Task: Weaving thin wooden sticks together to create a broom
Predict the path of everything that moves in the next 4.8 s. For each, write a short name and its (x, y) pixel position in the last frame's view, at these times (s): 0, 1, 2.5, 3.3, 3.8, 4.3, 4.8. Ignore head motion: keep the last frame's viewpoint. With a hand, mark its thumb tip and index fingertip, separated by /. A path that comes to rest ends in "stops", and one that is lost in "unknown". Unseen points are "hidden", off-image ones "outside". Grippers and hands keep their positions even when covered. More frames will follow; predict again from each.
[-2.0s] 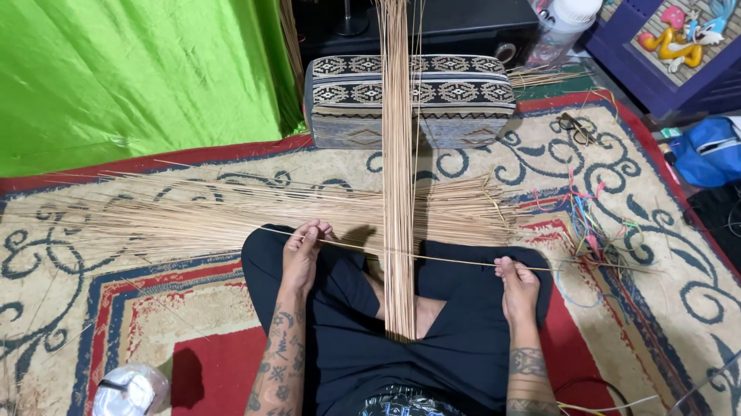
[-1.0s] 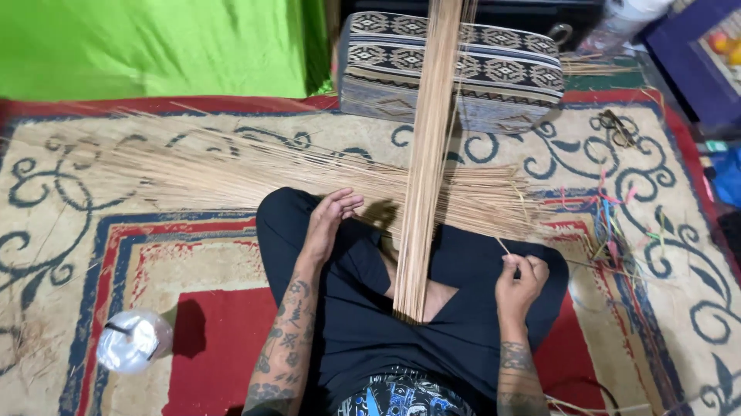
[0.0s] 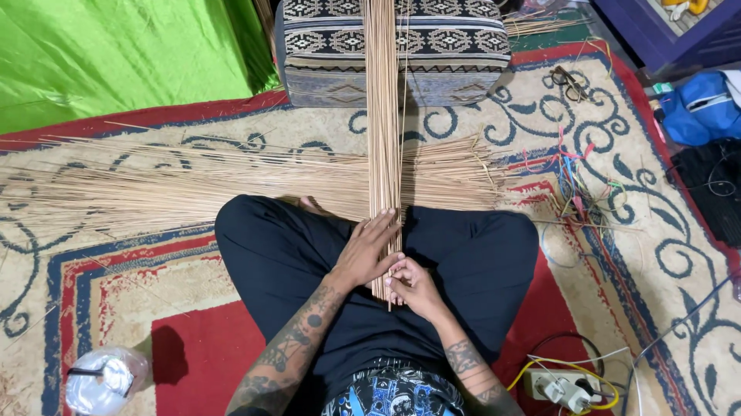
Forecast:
single thin wooden stick: (395, 156) (394, 152) (451, 141) (614, 195) (557, 186) (370, 229) (308, 217)
left hand: (402, 256)/(401, 226) (398, 247)/(396, 219) (381, 237)/(372, 217) (379, 237)/(377, 226) (395, 262)/(401, 260) (310, 207)/(316, 199) (235, 143)/(248, 147)
right hand: (388, 281)/(389, 268) (385, 281)/(392, 278) (534, 256)/(533, 252) (520, 248)/(528, 238) (413, 248)/(418, 243) (457, 251)/(445, 245) (395, 314)/(373, 309)

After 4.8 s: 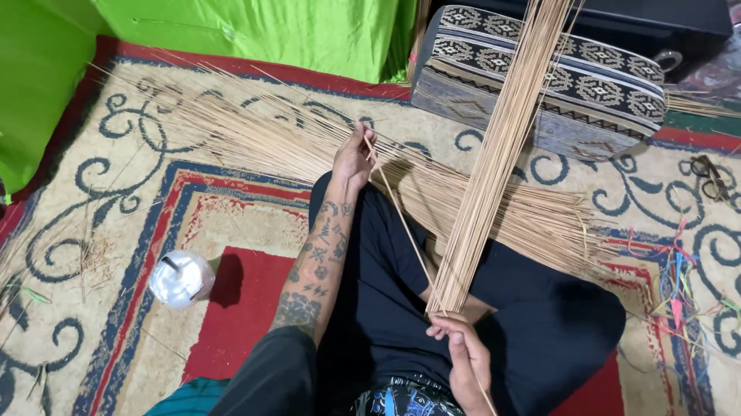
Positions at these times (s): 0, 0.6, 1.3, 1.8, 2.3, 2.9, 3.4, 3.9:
single thin wooden stick: (399, 210) (406, 218) (404, 231) (399, 239) (406, 235) (407, 227) (403, 192) (419, 209)
left hand: (358, 121)/(365, 129) (377, 141)/(380, 151) (377, 150)/(378, 165) (382, 155)/(391, 165) (391, 160)/(399, 168) (389, 159)/(394, 160) (377, 107)/(378, 93) (388, 146)/(389, 140)
right hand: (455, 334)/(432, 320) (462, 342)/(434, 324) (455, 372)/(435, 349) (438, 391)/(425, 369) (427, 361)/(414, 342) (445, 353)/(427, 339) (451, 351)/(434, 328) (485, 338)/(467, 322)

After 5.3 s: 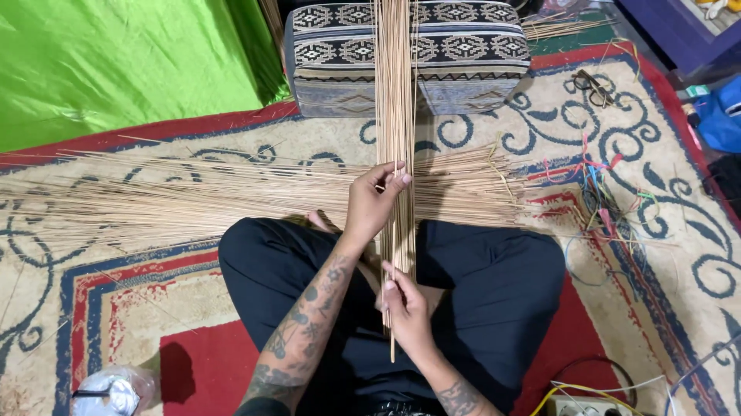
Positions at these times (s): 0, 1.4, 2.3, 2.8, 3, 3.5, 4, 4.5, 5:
left hand: (406, 176)/(403, 163) (419, 222)/(418, 190) (403, 320)/(429, 286) (423, 153)/(422, 124) (420, 161)/(424, 139) (426, 265)/(425, 238) (390, 190)/(362, 168) (410, 201)/(406, 201) (409, 206)/(403, 206)
right hand: (390, 283)/(384, 262) (377, 273)/(403, 245) (372, 157)/(385, 130) (377, 231)/(388, 208) (377, 273)/(388, 240) (395, 146)/(407, 119) (396, 195)/(407, 167) (407, 213)/(405, 204) (431, 207)/(430, 199)

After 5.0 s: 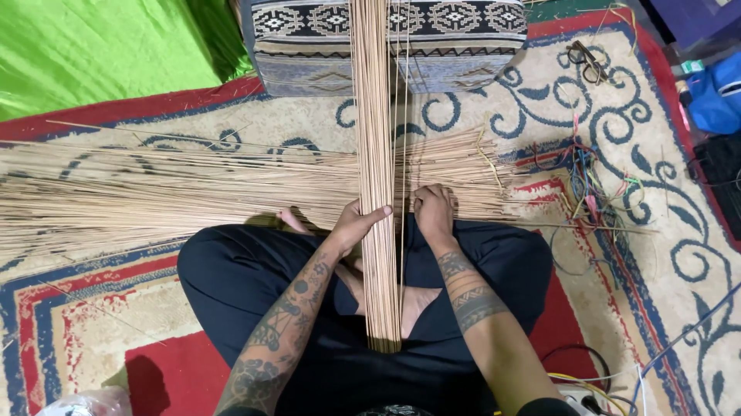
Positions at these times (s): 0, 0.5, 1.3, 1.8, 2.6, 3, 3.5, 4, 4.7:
single thin wooden stick: hidden hidden (302, 185) (329, 202) (490, 258) (350, 200) (288, 181) (294, 182) (281, 214)
left hand: (392, 209)/(386, 207) (314, 176)/(316, 188) (323, 181)/(325, 185) (356, 186)/(357, 186) (328, 187)/(329, 189) (340, 189)/(346, 177) (153, 165)/(166, 156) (207, 163)/(214, 160) (230, 166)/(236, 158)
right hand: (416, 200)/(415, 190) (446, 191)/(444, 189) (457, 189)/(466, 191) (440, 192)/(436, 192) (726, 308)/(732, 291) (520, 230)/(510, 225) (521, 200)/(521, 202) (512, 198)/(505, 201) (347, 275)/(320, 270)

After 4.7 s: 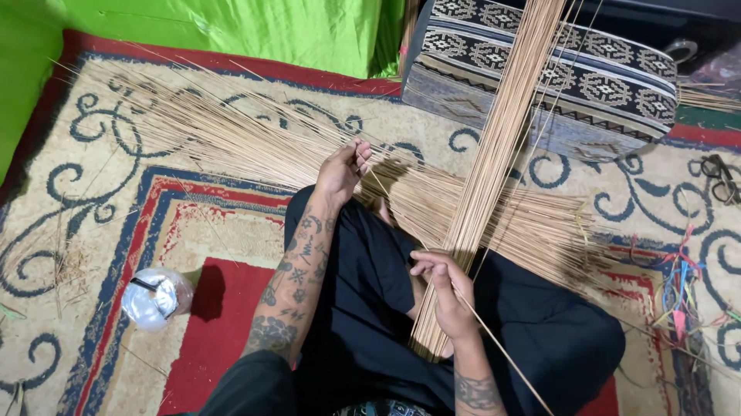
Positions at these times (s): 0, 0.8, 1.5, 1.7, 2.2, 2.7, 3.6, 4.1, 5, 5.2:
single thin wooden stick: (388, 196) (390, 194) (389, 198) (401, 204) (395, 205) (378, 207) (403, 190) (428, 229) (444, 219) (660, 202)
left hand: (355, 143)/(362, 139) (374, 155)/(386, 154) (374, 150)/(382, 167) (391, 181)/(408, 181) (380, 164)/(389, 165) (371, 206)/(392, 202) (378, 166)/(384, 153) (403, 213)/(408, 207) (370, 195)/(386, 188) (371, 194)/(397, 192)
right hand: (438, 266)/(412, 253) (423, 273)/(404, 265) (436, 274)/(415, 264) (431, 262)/(417, 250) (432, 282)/(414, 267) (472, 295)/(443, 295) (503, 252)/(490, 244) (556, 281)/(556, 274) (549, 276)/(544, 270) (632, 273)/(632, 259)

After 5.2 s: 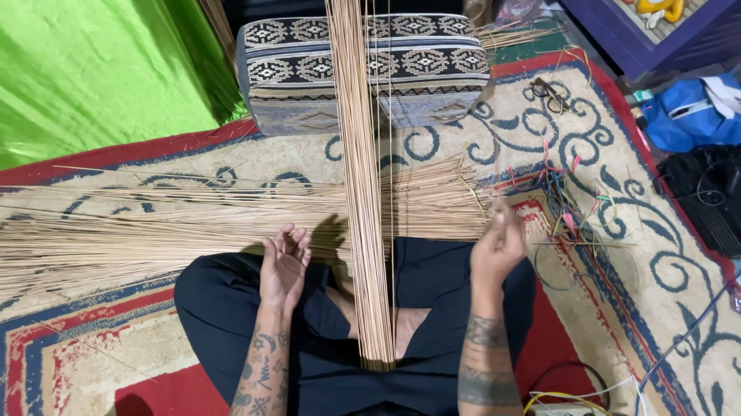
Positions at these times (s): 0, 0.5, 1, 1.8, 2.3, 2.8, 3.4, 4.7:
single thin wooden stick: (493, 144) (477, 119) (414, 135) (374, 190) (365, 186) hidden hidden hidden
left hand: (262, 240)/(289, 225) (287, 237)/(304, 229) (398, 303)/(399, 293) (381, 317)/(372, 306) (375, 289)/(355, 258) (381, 298)/(358, 247) (393, 332)/(383, 294) (390, 271)/(388, 248)
right hand: (500, 212)/(497, 199) (453, 204)/(461, 176) (405, 216)/(412, 192) (368, 215)/(373, 196) (367, 242)/(368, 235) (360, 256)/(378, 228) (330, 204)/(337, 171) (380, 186)/(390, 168)

